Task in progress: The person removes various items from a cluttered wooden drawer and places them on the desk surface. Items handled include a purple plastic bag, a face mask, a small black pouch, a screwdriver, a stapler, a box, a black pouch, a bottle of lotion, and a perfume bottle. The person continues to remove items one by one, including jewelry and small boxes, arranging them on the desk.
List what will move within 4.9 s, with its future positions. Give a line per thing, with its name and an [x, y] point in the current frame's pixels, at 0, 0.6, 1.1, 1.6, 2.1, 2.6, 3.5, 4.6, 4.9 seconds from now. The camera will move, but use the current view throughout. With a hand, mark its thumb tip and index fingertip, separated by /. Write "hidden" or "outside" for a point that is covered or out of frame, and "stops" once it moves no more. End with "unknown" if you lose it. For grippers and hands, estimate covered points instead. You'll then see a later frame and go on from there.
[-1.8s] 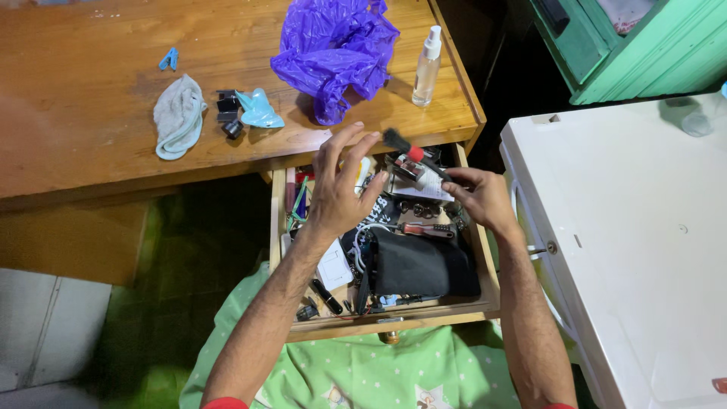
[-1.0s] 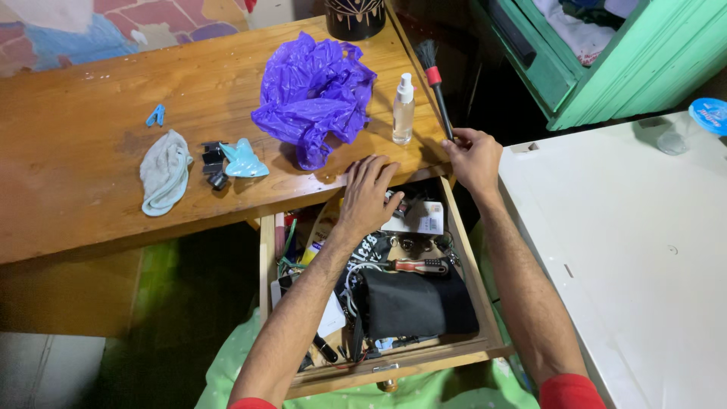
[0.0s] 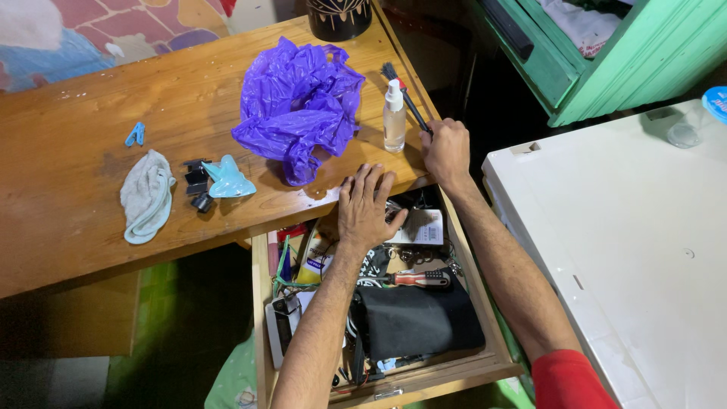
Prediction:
black brush with red collar: [407, 98] [409, 102] [409, 107] [414, 113] stops
black zippered pouch: [419, 319] [419, 319] [419, 319] [419, 319] [419, 319] [419, 319] [409, 325] [383, 309] [403, 278]
left hand: [404, 212]/[390, 172] [403, 213]/[391, 172] [406, 216]/[392, 173] [406, 218]/[394, 172] [400, 257]/[392, 222] [384, 311]/[363, 296] [375, 305]/[367, 291] [361, 280]/[355, 258] [366, 248]/[356, 234]
right hand: [423, 133]/[428, 129] [424, 134]/[431, 129] [425, 136]/[432, 129] [435, 159]/[441, 143] [436, 232]/[439, 212] [424, 306]/[417, 285] [422, 315]/[413, 299] [433, 288]/[430, 259] [467, 258]/[455, 241]

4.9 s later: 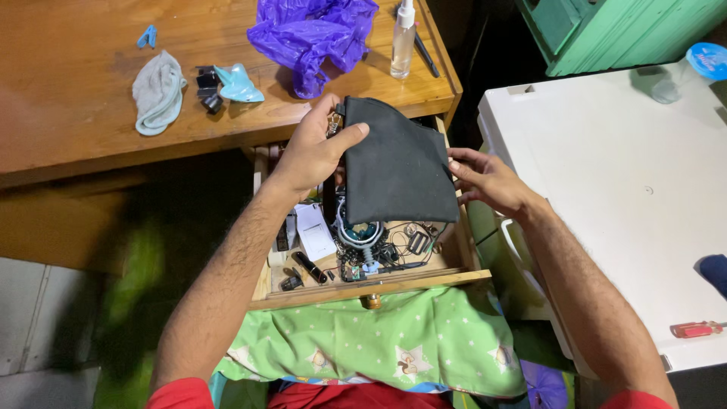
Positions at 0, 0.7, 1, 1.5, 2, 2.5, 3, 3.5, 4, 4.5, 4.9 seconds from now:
black zippered pouch: [395, 165] [511, 124] [549, 120] [578, 117] [575, 119] [587, 118] stops
left hand: [365, 127]/[357, 119] [469, 128]/[448, 109] [498, 136]/[473, 110] [525, 141]/[518, 93] [526, 139]/[526, 94] [534, 147]/[536, 117] [540, 153]/[539, 125] [537, 157]/[539, 127] [497, 171]/[505, 138] [431, 183]/[434, 158] [397, 209]/[404, 182]
right hand: [454, 166]/[444, 158] [584, 119]/[584, 110] [624, 119]/[636, 116] [607, 132]/[640, 121] [596, 136]/[631, 124] [580, 133]/[607, 113] [563, 141]/[573, 136] [560, 144]/[568, 139] [542, 144]/[551, 132] [471, 169]/[475, 154] [435, 194]/[437, 177]

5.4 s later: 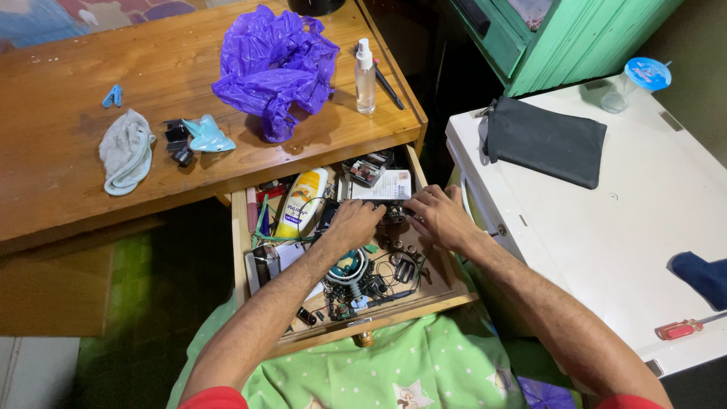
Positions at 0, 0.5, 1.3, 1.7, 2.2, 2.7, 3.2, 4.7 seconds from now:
screwdriver with red and black grip: [393, 210] [406, 209] [507, 168] [575, 163] [580, 166] [576, 169] [572, 164] [569, 178]
left hand: [369, 225]/[381, 208] [391, 221]/[394, 200] [479, 227]/[486, 200] [524, 253]/[531, 212] [520, 253]/[527, 213] [514, 248]/[523, 214] [511, 248]/[521, 211] [383, 187]/[365, 166]
right hand: [409, 221]/[408, 204] [410, 224]/[405, 194] [514, 189]/[525, 162] [572, 185]/[586, 174] [575, 186]/[595, 175] [571, 190]/[590, 179] [564, 188]/[588, 171] [417, 198]/[417, 178]

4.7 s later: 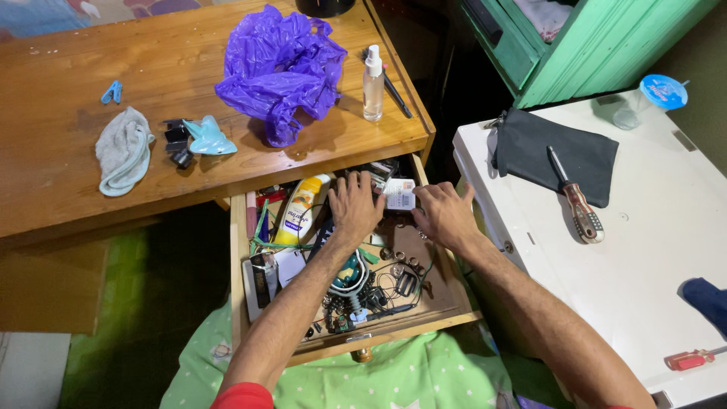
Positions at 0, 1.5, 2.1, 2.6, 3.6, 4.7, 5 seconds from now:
dark cigarette pack with open flip top: [374, 180] [362, 219] [342, 223] [294, 184] [222, 150] [204, 151] [204, 151]
left hand: [383, 198]/[365, 176] [333, 240]/[324, 200] [304, 226]/[298, 201] [257, 216]/[249, 200] [251, 230]/[240, 219] [261, 238]/[248, 226] [269, 252]/[255, 236]
right hand: [416, 211]/[418, 190] [377, 235]/[378, 203] [371, 203]/[348, 230] [315, 193]/[326, 189] [245, 168]/[262, 145] [285, 222]/[288, 202] [290, 247]/[292, 223]

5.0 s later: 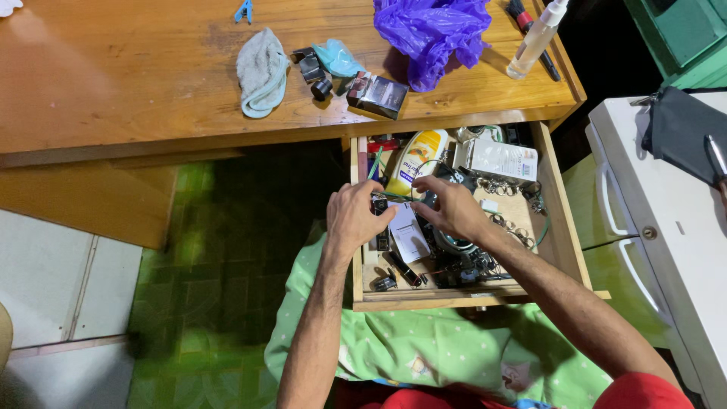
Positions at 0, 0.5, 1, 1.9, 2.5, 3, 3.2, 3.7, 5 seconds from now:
black cigarette pack: [381, 225] [385, 207] [372, 176] [355, 105] [346, 71] stops
left hand: [395, 210]/[381, 191] [385, 195]/[378, 181] [363, 186]/[356, 162] [333, 170]/[321, 155] [336, 173]/[327, 159] [341, 174]/[335, 162] [347, 179]/[340, 165] [351, 184]/[346, 172] [356, 187]/[353, 176]
right hand: [414, 208]/[416, 184] [402, 208]/[399, 184] [392, 191]/[389, 167] [370, 138]/[366, 122] [361, 99]/[355, 74] [361, 100]/[355, 75] [361, 109]/[354, 84] [366, 192]/[367, 176] [365, 224]/[374, 205]

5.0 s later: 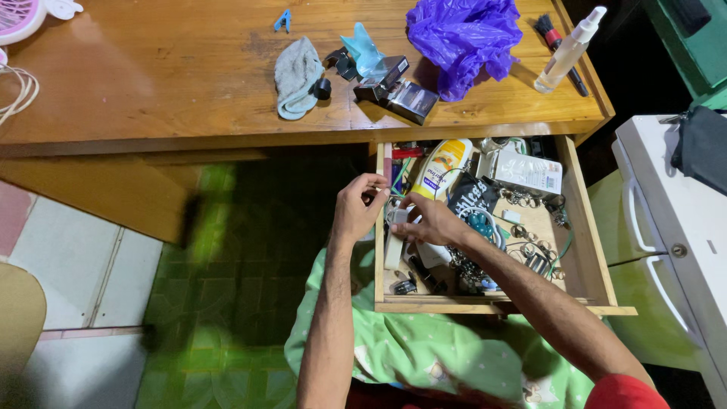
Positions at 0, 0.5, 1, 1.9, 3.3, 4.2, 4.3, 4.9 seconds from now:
light grey stapler: [395, 241] [395, 243] [396, 243] [434, 232] [463, 185] [513, 85] [507, 79] [499, 66]
left hand: [386, 191]/[384, 181] [386, 190]/[383, 181] [387, 191]/[384, 182] [432, 206]/[425, 202] [449, 180]/[443, 160] [467, 138]/[464, 118] [464, 133]/[461, 115] [463, 125]/[454, 110]
right hand: [393, 229]/[402, 211] [398, 225]/[408, 215] [402, 228]/[407, 217] [456, 209]/[448, 198] [476, 215]/[465, 200] [514, 112]/[527, 99] [510, 104]/[523, 97] [504, 90]/[517, 83]

